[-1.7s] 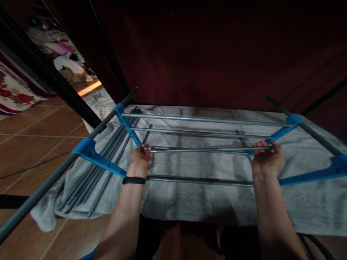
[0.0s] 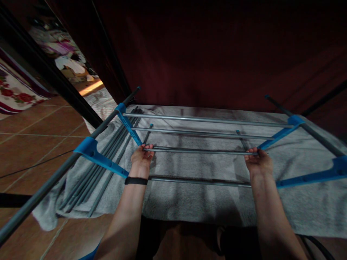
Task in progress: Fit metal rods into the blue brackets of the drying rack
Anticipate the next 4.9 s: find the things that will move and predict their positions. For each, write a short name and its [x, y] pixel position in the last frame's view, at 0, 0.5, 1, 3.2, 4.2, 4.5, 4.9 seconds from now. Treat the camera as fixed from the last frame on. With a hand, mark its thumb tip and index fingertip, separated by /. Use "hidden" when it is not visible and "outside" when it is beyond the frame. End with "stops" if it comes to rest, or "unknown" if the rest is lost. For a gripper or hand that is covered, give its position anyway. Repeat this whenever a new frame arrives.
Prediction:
grey metal rod: [203, 151] [200, 151] [202, 150] [223, 155] [213, 157] [211, 157] [204, 153]
left hand: [144, 148]/[144, 146] [137, 141]/[140, 141] [155, 139]/[154, 142] [180, 154]/[176, 152] [170, 154]/[164, 155] [166, 150]/[160, 151] [151, 140]/[149, 142]
right hand: [258, 152]/[259, 151] [261, 158]/[261, 154] [258, 156]/[261, 153] [275, 163]/[274, 159] [272, 162]/[273, 159] [271, 160]/[269, 156] [266, 159]/[270, 157]

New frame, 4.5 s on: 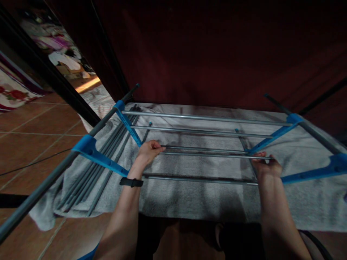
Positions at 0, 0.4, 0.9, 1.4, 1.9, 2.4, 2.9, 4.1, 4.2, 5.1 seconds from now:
grey metal rod: [210, 155] [204, 151] [203, 152] [201, 151] stops
left hand: [166, 148]/[160, 150] [150, 138]/[149, 140] [139, 140]/[145, 138] [139, 144]/[142, 140] [138, 143]/[140, 143] stops
right hand: [269, 158]/[267, 154] [265, 157]/[268, 155] [267, 158]/[267, 157] [262, 155]/[266, 156] stops

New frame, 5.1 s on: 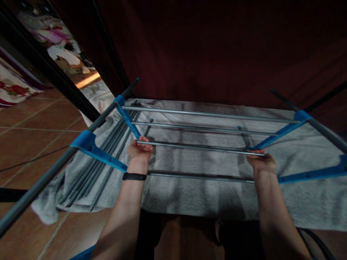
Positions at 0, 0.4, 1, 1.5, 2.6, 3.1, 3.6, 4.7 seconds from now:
grey metal rod: [200, 148] [200, 148] [199, 147] [201, 148] [197, 148] [193, 147] stops
left hand: [138, 141]/[140, 138] [138, 141]/[139, 139] [137, 142]/[140, 138] [138, 142]/[142, 138] [137, 142]/[141, 138] [130, 141]/[140, 138] [133, 142]/[142, 139] [145, 139]/[146, 138]
right hand: [264, 153]/[266, 153] [265, 153]/[267, 153] [263, 153]/[265, 152] [269, 157]/[265, 152] [256, 150]/[259, 150] [245, 147]/[248, 148] [243, 148]/[246, 147] [233, 148]/[234, 146]

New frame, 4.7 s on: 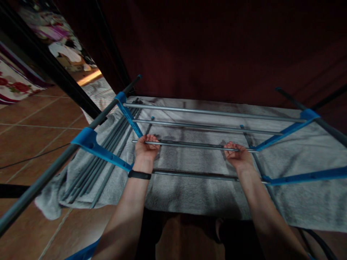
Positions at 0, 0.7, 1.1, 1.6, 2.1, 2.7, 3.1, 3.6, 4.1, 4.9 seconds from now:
grey metal rod: [193, 146] [192, 145] [193, 146] [185, 145] [177, 144] [177, 144] [186, 146] [193, 147] [196, 148] [199, 148]
left hand: [147, 137]/[147, 136] [156, 138]/[156, 136] [157, 137]/[156, 136] [160, 139]/[159, 137] [160, 137]/[159, 137] [158, 137]/[157, 136] [145, 136]/[149, 136] [126, 142]/[141, 136] [124, 143]/[138, 136] [136, 140]/[139, 136]
right hand: [235, 147]/[237, 145] [232, 147]/[234, 145] [233, 148]/[235, 146] [225, 147]/[227, 145] [220, 147]/[221, 144] [236, 147]/[237, 145] [249, 149]/[248, 146] [255, 150]/[257, 147] [261, 152]/[265, 149] [267, 153]/[267, 149]

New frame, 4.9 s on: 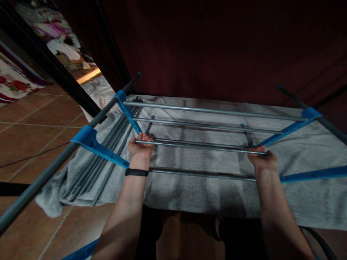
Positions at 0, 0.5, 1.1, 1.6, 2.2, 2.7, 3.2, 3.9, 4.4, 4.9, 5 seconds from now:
grey metal rod: [200, 147] [200, 147] [201, 147] [200, 147] [200, 147] [200, 147] [203, 147] [203, 147] [199, 146] [204, 146] [207, 147]
left hand: [136, 138]/[139, 135] [136, 139]/[139, 135] [136, 139]/[140, 135] [135, 140]/[140, 134] [135, 139]/[141, 135] [136, 139]/[141, 135] [137, 139]/[142, 134] [140, 139]/[146, 134] [133, 140]/[143, 134] [139, 134]/[145, 134] [144, 134]/[147, 134]
right hand: [267, 152]/[267, 148] [265, 151]/[268, 149] [267, 151]/[268, 150] [266, 152]/[267, 149] [265, 151]/[267, 148] [269, 152]/[268, 149] [270, 152]/[267, 150] [257, 147]/[260, 148] [236, 147]/[239, 145] [218, 145]/[219, 142] [216, 145]/[217, 142]

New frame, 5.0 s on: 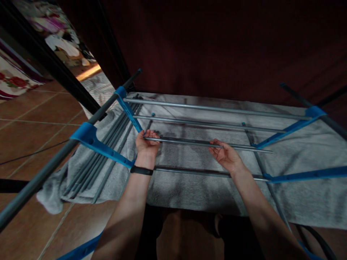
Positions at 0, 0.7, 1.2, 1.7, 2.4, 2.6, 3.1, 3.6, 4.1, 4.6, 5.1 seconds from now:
grey metal rod: [208, 145] [200, 144] [200, 144] [216, 140] [267, 126] [281, 129] [216, 107] [217, 141] [216, 144] [210, 140] [202, 140]
left hand: [144, 132]/[147, 131] [175, 136]/[174, 135] [180, 137]/[181, 137] [186, 137]/[189, 144] [187, 139]/[189, 144] [181, 134]/[183, 136] [178, 133]/[179, 133] [171, 135]/[173, 131] [173, 140]/[174, 132] [159, 132]/[161, 131] [146, 135]/[150, 133]
right hand: [217, 143]/[218, 140] [211, 145]/[211, 142] [208, 147]/[209, 142] [216, 140]/[215, 138] [272, 121]/[260, 121] [308, 120]/[293, 115] [236, 133]/[234, 121] [212, 145]/[209, 137] [208, 148]/[205, 141] [218, 145]/[214, 140] [231, 143]/[229, 140]

